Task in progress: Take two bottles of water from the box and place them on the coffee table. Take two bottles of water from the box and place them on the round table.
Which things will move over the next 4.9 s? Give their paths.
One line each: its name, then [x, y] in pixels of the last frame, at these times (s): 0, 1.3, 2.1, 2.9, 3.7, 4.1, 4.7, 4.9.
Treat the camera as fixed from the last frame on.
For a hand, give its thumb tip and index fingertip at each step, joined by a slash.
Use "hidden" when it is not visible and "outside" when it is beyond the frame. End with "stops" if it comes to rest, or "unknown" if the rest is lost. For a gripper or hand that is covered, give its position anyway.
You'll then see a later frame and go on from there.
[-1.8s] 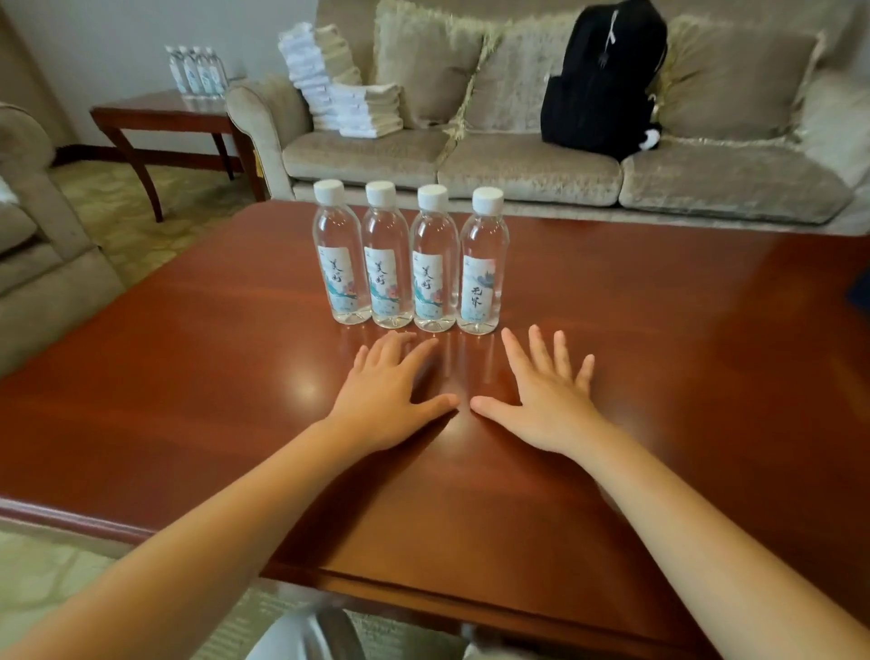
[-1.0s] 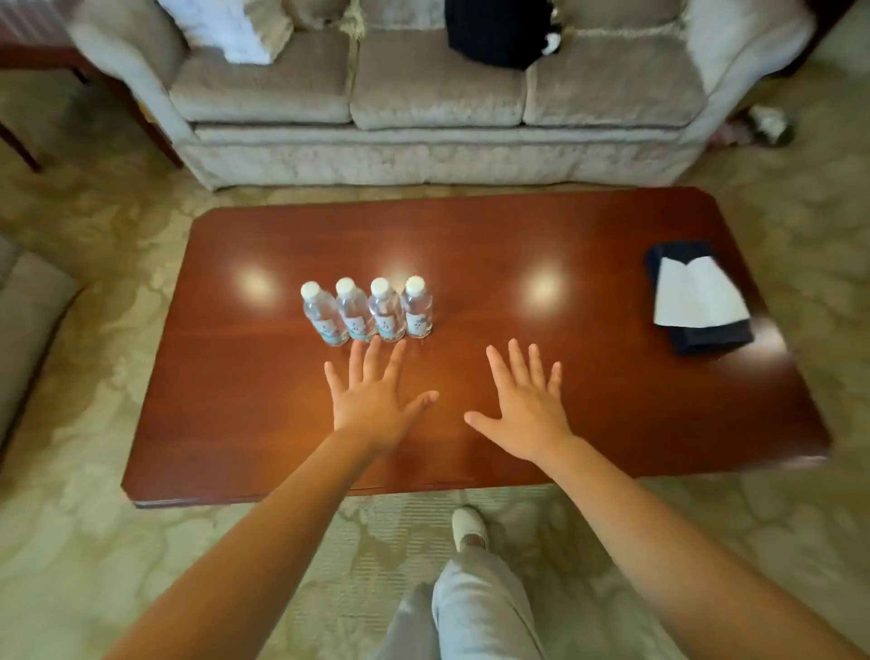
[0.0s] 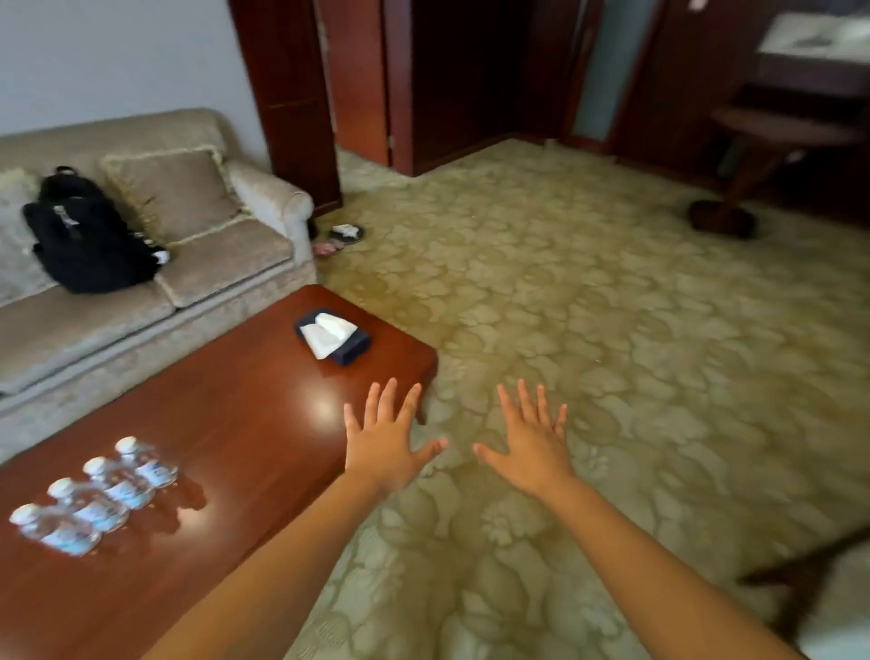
left hand: [450, 438]/[415, 381] outside outside outside outside outside outside outside
right hand: [472, 438]/[503, 378] outside outside outside outside outside outside outside

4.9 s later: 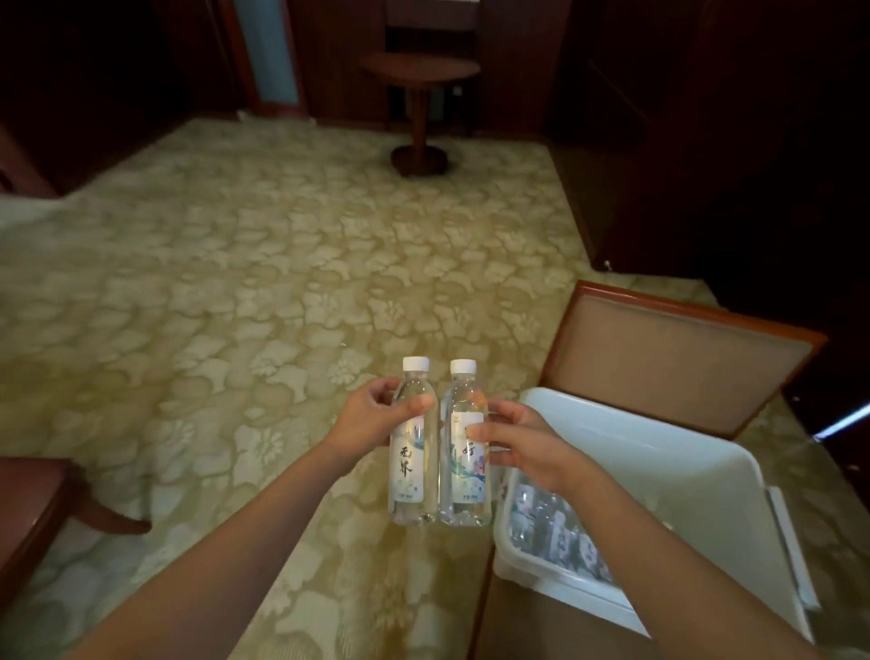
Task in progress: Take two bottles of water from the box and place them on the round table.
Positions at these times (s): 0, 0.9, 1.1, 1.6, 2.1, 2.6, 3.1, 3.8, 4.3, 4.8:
clear water bottle with white cap: [413, 442] [213, 331] [245, 260] [299, 175] [324, 118] [360, 87] [390, 72] [407, 47] [412, 37] [408, 35]
clear water bottle with white cap: [465, 444] [262, 322] [284, 252] [327, 171] [343, 113] [376, 85] [405, 69] [418, 44] [422, 33] [417, 33]
left hand: [434, 403]/[415, 391] [204, 280]/[206, 287] [251, 213]/[235, 227] [302, 138]/[295, 152] [326, 86]/[323, 102] [365, 59]/[359, 76] [396, 51]/[391, 61] [412, 30]/[408, 38] [416, 24]/[411, 26] [412, 26]/[407, 26]
right hand: [464, 438]/[463, 408] [262, 314]/[267, 293] [285, 244]/[286, 233] [326, 161]/[328, 160] [343, 108]/[350, 109] [375, 80]/[380, 82] [404, 65]/[407, 66] [418, 41]/[420, 42] [422, 31]/[423, 30] [417, 33]/[418, 30]

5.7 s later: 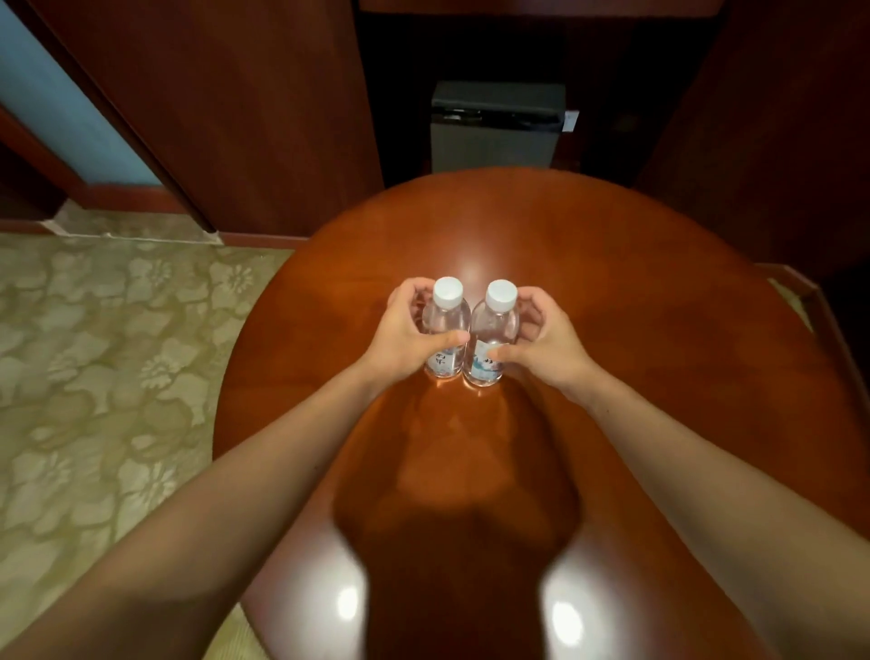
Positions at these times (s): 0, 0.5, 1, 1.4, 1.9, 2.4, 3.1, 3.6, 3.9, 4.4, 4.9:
left hand: [477, 338]/[442, 287] [446, 355]/[433, 297] [449, 354]/[434, 295] [471, 409]/[416, 326] outside/[426, 602] outside unknown
right hand: [495, 363]/[504, 308] [486, 371]/[494, 306] [490, 363]/[496, 304] [511, 443]/[545, 346] outside/[561, 549] outside unknown

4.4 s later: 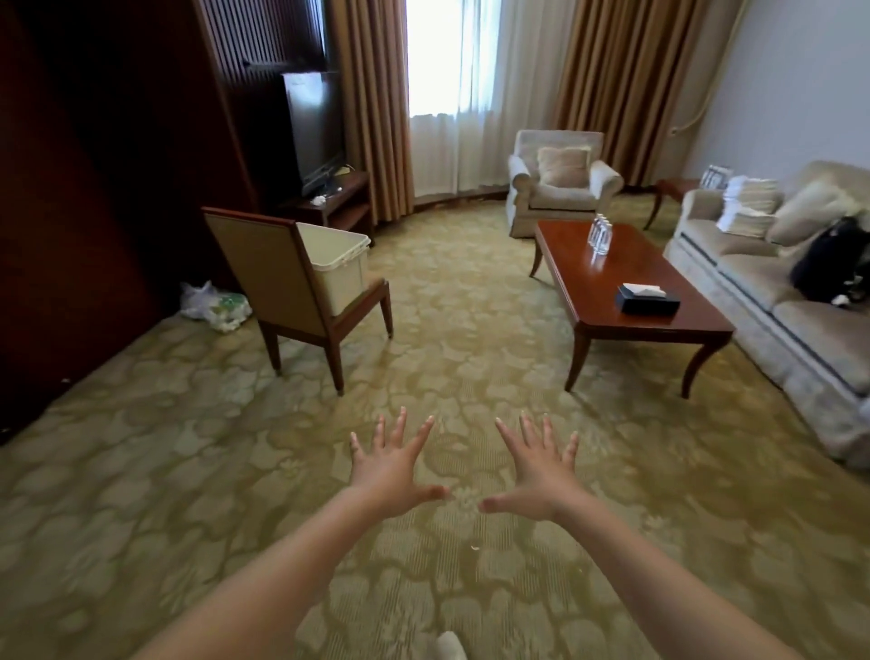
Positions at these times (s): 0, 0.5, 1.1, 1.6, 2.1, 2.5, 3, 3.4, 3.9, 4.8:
left hand: [452, 488]/[429, 412] [471, 339]/[449, 297] [462, 256]/[438, 234] [436, 234]/[414, 218] [397, 214]/[376, 202] [373, 213]/[349, 209] [355, 225]/[330, 229] [332, 247]/[309, 255] [337, 276]/[322, 289] [345, 280]/[340, 290]
right hand: [477, 502]/[500, 413] [495, 342]/[507, 293] [473, 258]/[470, 228] [444, 235]/[437, 212] [405, 211]/[396, 194] [376, 207]/[358, 195] [357, 222]/[334, 216] [336, 242]/[316, 241] [338, 271]/[323, 277] [339, 277]/[328, 287]

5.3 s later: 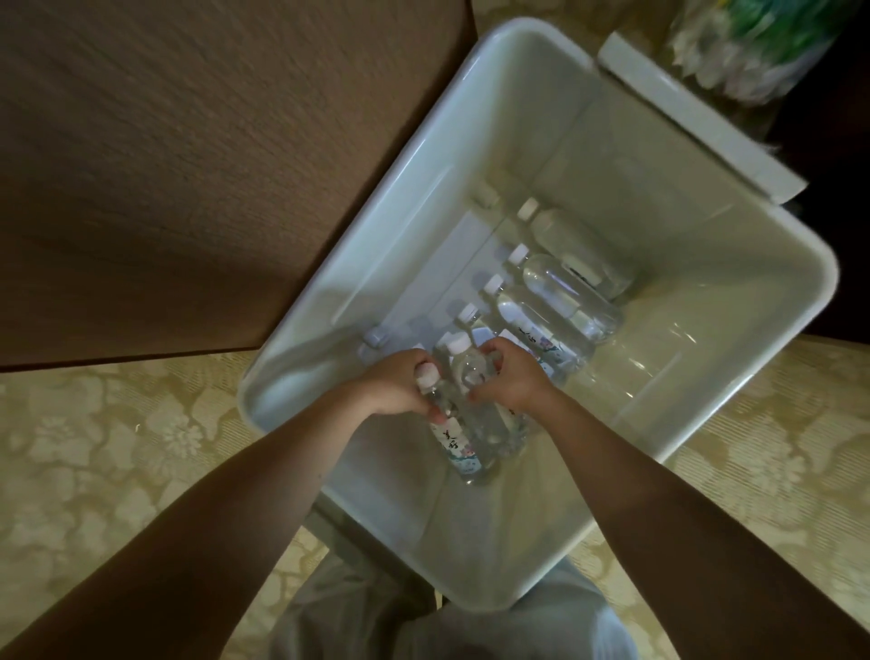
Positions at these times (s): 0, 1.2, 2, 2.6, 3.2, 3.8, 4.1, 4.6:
clear water bottle with white cap: [454, 425] [458, 416] [340, 515] outside outside outside outside outside
clear water bottle with white cap: [488, 396] [546, 398] [487, 468] outside outside outside outside outside
left hand: [446, 422]/[439, 380] [453, 372]/[460, 355] [312, 414]/[364, 394] outside outside outside outside outside
right hand: [467, 398]/[478, 355] [498, 357]/[499, 356] [463, 445]/[460, 379] outside outside outside outside outside

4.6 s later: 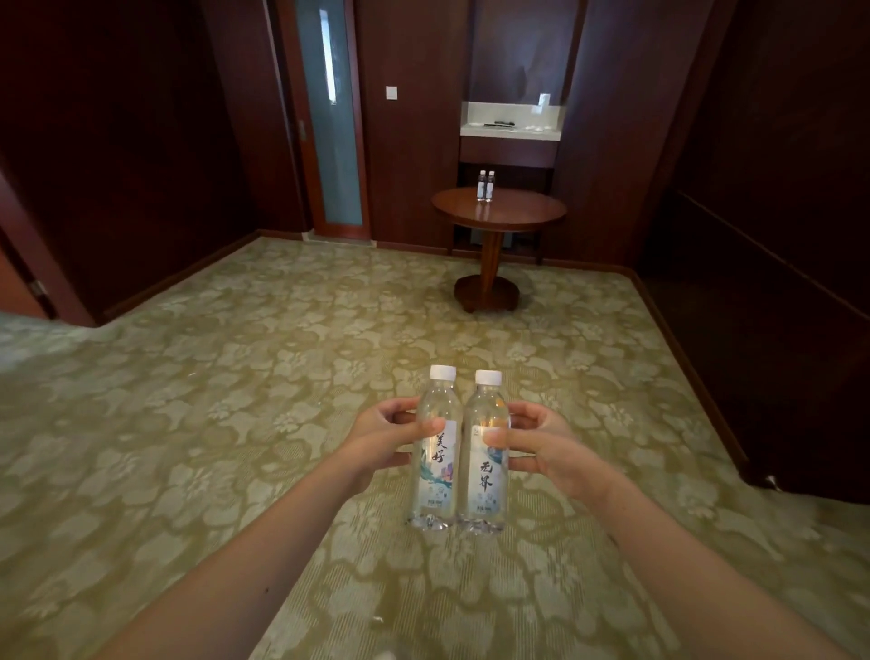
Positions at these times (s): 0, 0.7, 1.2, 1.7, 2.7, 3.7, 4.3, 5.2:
clear water bottle with white cap: [438, 449] [467, 272] [502, 224] [509, 205] [523, 171] [511, 186] stops
clear water bottle with white cap: [485, 453] [492, 284] [521, 230] [524, 207] [535, 174] [520, 188] stops
left hand: [445, 425]/[431, 405] [471, 257]/[466, 255] [506, 214]/[499, 211] [511, 195]/[505, 196] [525, 166]/[522, 163] [511, 186]/[508, 184] [508, 193]/[507, 187] [507, 181]/[509, 179]
right hand: [486, 446]/[494, 413] [492, 273]/[502, 268] [521, 224]/[522, 219] [524, 203]/[526, 198] [535, 171]/[535, 167] [519, 191]/[523, 185] [518, 194]/[520, 186] [516, 185]/[515, 183]

